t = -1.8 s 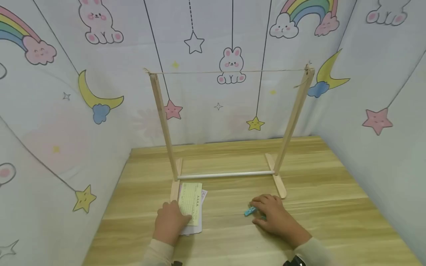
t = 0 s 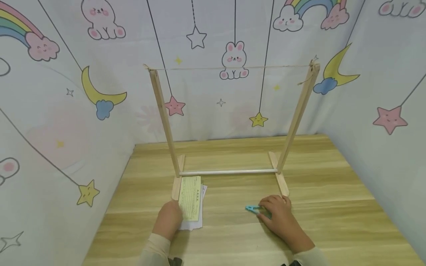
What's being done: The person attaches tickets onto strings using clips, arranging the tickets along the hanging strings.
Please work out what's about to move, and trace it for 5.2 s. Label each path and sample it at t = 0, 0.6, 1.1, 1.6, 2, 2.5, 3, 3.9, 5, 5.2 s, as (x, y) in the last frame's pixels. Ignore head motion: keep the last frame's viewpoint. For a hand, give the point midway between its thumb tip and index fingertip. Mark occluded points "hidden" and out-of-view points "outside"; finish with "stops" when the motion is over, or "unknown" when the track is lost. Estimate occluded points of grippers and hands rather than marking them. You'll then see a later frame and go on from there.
yellow ticket: (190, 198) (186, 192) (190, 182) (188, 147) (184, 116) (179, 106) (177, 103) (174, 103) (179, 97) (179, 97)
blank white ticket: (195, 225) (195, 225) (195, 225) (195, 225) (195, 225) (195, 225) (195, 225) (195, 225) (187, 207) (189, 208)
blue clip: (252, 209) (252, 208) (252, 202) (255, 131) (230, 75) (195, 59) (182, 64) (177, 68) stops
left hand: (174, 211) (176, 210) (174, 190) (173, 152) (178, 136) (174, 126) (172, 124) (171, 123) (183, 203) (184, 208)
right hand: (253, 209) (253, 207) (253, 198) (256, 130) (229, 73) (190, 55) (175, 59) (168, 65) (279, 196) (276, 202)

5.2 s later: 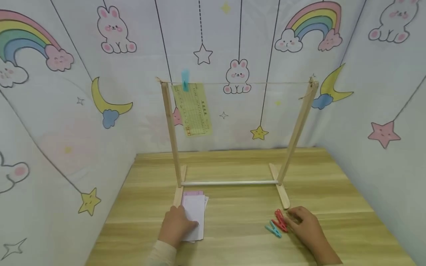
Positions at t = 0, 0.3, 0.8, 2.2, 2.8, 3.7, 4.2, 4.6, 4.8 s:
blank white ticket: (194, 216) (195, 217) (198, 212) (199, 160) (217, 118) (219, 113) stops
red clip: (280, 217) (279, 215) (278, 216) (285, 181) (255, 102) (218, 77) stops
left hand: (187, 218) (186, 218) (185, 216) (191, 162) (208, 125) (210, 119) stops
right hand: (278, 213) (271, 215) (271, 215) (276, 177) (253, 98) (214, 73) (216, 73) (215, 75) (214, 76)

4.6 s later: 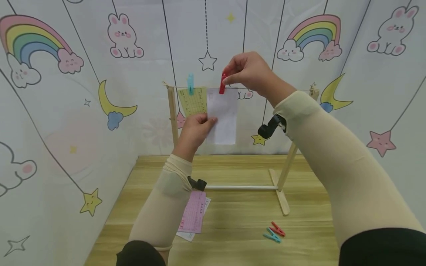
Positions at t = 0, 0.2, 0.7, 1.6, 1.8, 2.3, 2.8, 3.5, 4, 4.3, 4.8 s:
pink ticket: (193, 212) (193, 212) (193, 212) (195, 211) (196, 210) (199, 211) (198, 210) (198, 210) (201, 206) stops
red clip: (278, 229) (278, 229) (278, 229) (278, 229) (278, 229) (278, 226) (278, 226) (275, 227) (275, 221) (274, 220) (271, 220)
left hand: (213, 121) (212, 122) (211, 123) (189, 210) (190, 217) (193, 220) (193, 216) (189, 210) stops
right hand: (220, 81) (219, 82) (226, 79) (273, 210) (268, 217) (264, 225) (263, 228) (261, 226) (262, 220) stops

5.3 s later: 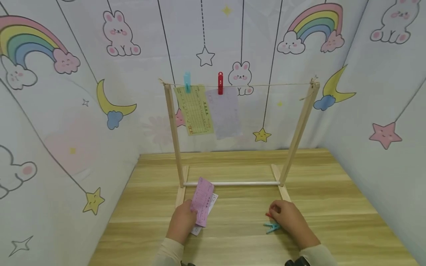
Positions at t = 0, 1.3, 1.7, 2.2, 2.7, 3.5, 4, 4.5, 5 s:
pink ticket: (203, 202) (229, 156) (249, 122) (252, 116) (250, 116) (251, 117) (250, 112) stops
printed white ticket: (212, 202) (212, 202) (212, 202) (212, 202) (212, 202) (212, 202) (212, 202) (202, 212) (200, 211)
red clip: (271, 215) (286, 150) (278, 88) (256, 76) (251, 84) stops
left hand: (191, 205) (217, 163) (238, 134) (242, 129) (240, 128) (240, 129) (209, 157) (193, 211) (194, 218)
right hand: (264, 209) (282, 148) (279, 84) (254, 68) (248, 77) (253, 77) (284, 136) (261, 222) (260, 221)

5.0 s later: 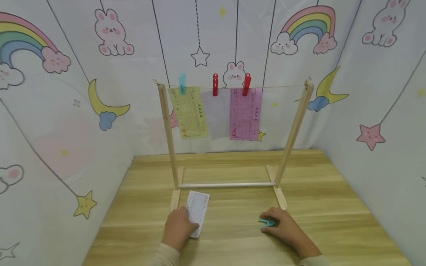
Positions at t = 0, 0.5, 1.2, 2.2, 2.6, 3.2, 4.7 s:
printed white ticket: (196, 213) (202, 210) (204, 204) (210, 216) (224, 180) (265, 126) (270, 116)
blue clip: (268, 222) (268, 221) (270, 217) (270, 216) (285, 195) (296, 101) (278, 83)
left hand: (189, 220) (191, 220) (196, 210) (198, 209) (208, 182) (247, 133) (253, 123)
right hand: (255, 221) (253, 221) (257, 213) (262, 212) (277, 187) (293, 98) (273, 78)

